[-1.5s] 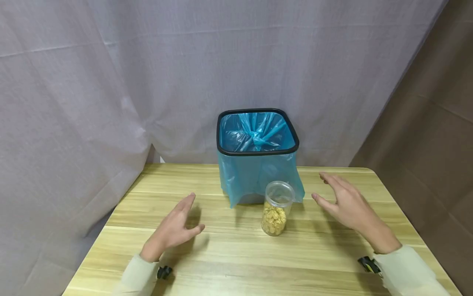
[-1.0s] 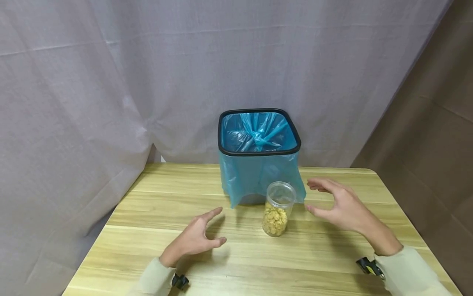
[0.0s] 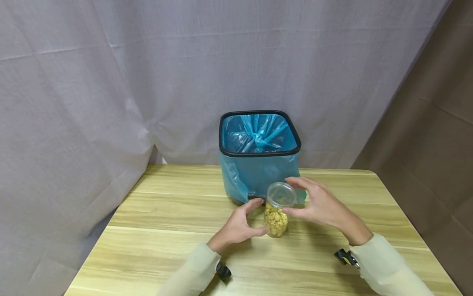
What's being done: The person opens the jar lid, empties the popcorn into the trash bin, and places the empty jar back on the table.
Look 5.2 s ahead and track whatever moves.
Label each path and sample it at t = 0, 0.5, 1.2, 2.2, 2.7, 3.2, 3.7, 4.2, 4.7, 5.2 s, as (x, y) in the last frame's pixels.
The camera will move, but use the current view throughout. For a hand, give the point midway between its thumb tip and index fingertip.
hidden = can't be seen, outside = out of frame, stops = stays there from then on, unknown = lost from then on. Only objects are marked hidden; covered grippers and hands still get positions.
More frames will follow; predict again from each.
clear plastic popcorn jar: (278, 214) (277, 214) (276, 213) (261, 213) (254, 218) (249, 220) (245, 224) (241, 219) stops
clear round jar lid: (282, 195) (281, 194) (284, 195) (280, 204) (275, 210) (269, 213) (265, 216) (260, 212) stops
left hand: (273, 212) (286, 210) (288, 212) (271, 215) (263, 220) (258, 221) (254, 226) (249, 224) stops
right hand: (291, 195) (285, 195) (284, 197) (282, 205) (277, 212) (272, 216) (270, 216) (268, 212) (268, 215) (269, 215)

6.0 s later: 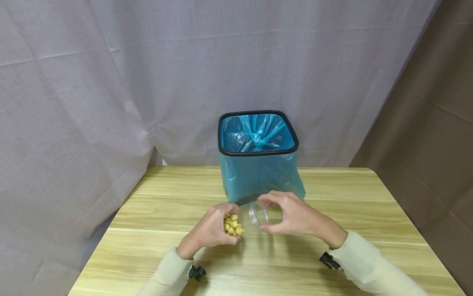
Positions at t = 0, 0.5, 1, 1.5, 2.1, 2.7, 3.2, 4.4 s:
clear plastic popcorn jar: (240, 221) (240, 223) (240, 222) (240, 221) (241, 220) (241, 221) (235, 221) (212, 219)
clear round jar lid: (259, 215) (259, 216) (260, 214) (260, 215) (261, 212) (260, 213) (271, 209) (284, 233)
left hand: (247, 225) (247, 227) (248, 227) (248, 225) (249, 224) (248, 225) (243, 224) (221, 223)
right hand: (266, 214) (268, 215) (267, 213) (268, 214) (267, 212) (267, 214) (275, 210) (290, 229)

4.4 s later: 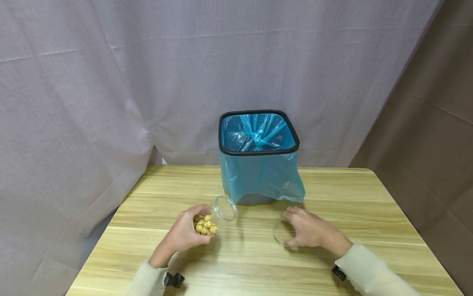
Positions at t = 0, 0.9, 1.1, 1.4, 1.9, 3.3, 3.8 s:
clear plastic popcorn jar: (212, 219) (189, 207) (185, 200) (182, 184) (181, 151) (201, 123) (206, 115)
left hand: (221, 223) (200, 211) (196, 203) (192, 188) (187, 157) (203, 127) (207, 119)
right hand: (289, 229) (310, 206) (318, 187) (320, 157) (310, 137) (296, 140) unknown

